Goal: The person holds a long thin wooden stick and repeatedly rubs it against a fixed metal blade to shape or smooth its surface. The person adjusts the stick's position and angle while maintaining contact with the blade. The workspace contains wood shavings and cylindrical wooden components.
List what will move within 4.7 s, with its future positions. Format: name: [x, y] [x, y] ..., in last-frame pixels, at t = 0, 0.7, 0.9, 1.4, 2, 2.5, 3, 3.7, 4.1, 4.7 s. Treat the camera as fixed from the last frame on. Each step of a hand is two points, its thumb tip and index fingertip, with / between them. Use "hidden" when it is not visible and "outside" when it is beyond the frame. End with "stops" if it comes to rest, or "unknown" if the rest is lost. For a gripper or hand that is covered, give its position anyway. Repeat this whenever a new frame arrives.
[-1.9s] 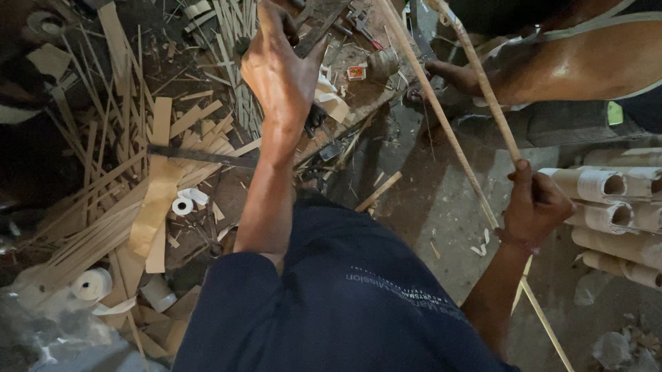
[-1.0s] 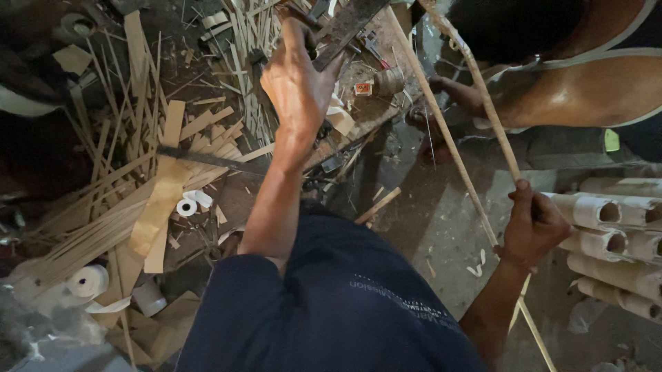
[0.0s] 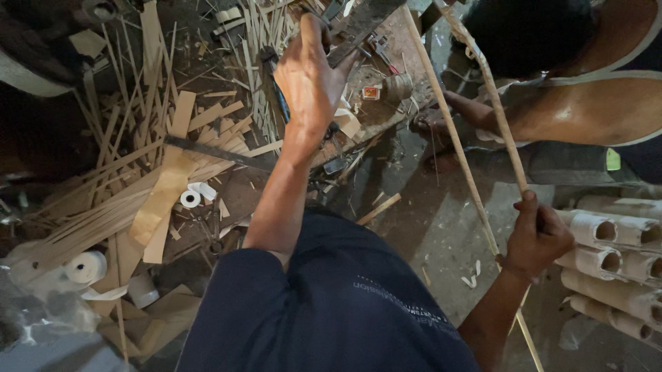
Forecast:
left hand: [355, 50]/[321, 34] [355, 54]/[325, 39] [356, 52]/[317, 21] [352, 55]/[314, 17] [350, 54]/[314, 18] [352, 53]/[315, 22] [350, 53]/[307, 21] [353, 55]/[311, 19] [355, 54]/[319, 34] [354, 60]/[319, 37]

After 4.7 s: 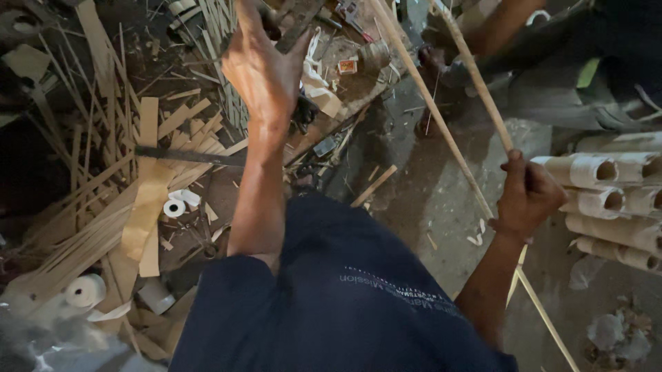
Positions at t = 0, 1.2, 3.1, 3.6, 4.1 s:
long thin wooden stick: [487, 102] [490, 111] [497, 117] stops

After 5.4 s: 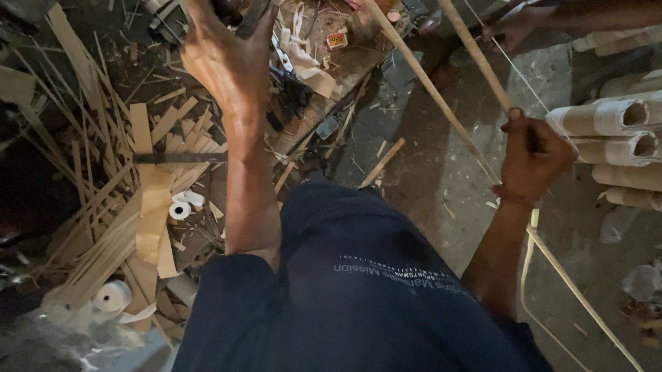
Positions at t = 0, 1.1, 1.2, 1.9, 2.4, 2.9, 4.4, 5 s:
left hand: [265, 5]/outside [273, 5]/outside [273, 7]/outside [268, 7]/[227, 2] [268, 5]/[223, 4] [265, 7]/outside [265, 5]/outside [264, 7]/outside

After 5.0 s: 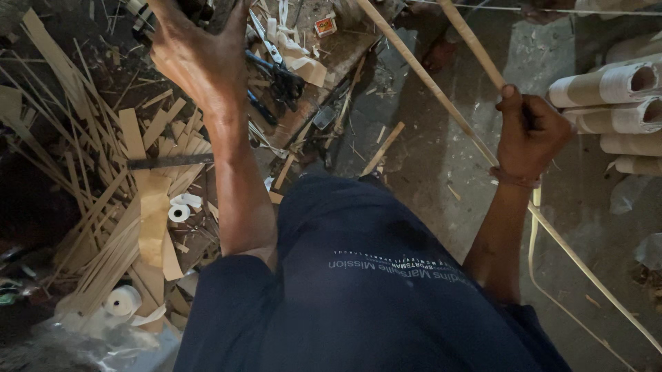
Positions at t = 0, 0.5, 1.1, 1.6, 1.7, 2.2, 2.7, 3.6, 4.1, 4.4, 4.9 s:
left hand: outside outside [228, 1]/outside outside [231, 1]/outside outside [227, 5]/outside stops

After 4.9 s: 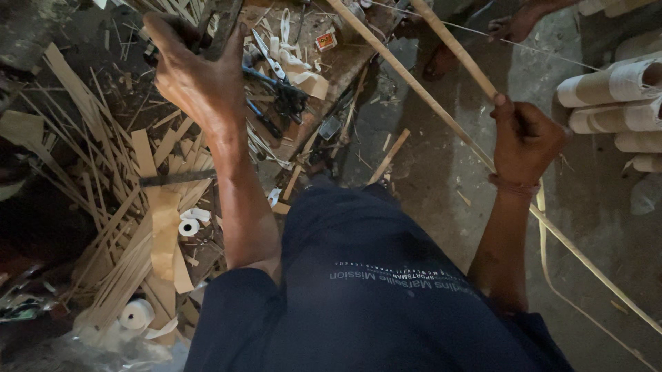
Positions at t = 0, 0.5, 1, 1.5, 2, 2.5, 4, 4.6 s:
long thin wooden stick: [461, 54] [462, 55] [461, 54] [461, 43] [461, 31] [468, 27] stops
left hand: [229, 28]/[133, 8] [227, 26]/[138, 17] [227, 31]/[141, 26] [241, 22]/[188, 23] [249, 17]/[196, 15] [254, 14]/[191, 10] [252, 12]/outside [250, 9]/outside
right hand: [500, 98]/[498, 108] [501, 97]/[497, 108] [498, 96]/[496, 109] [505, 93]/[503, 100] [507, 88]/[508, 92] [512, 81]/[517, 87] stops

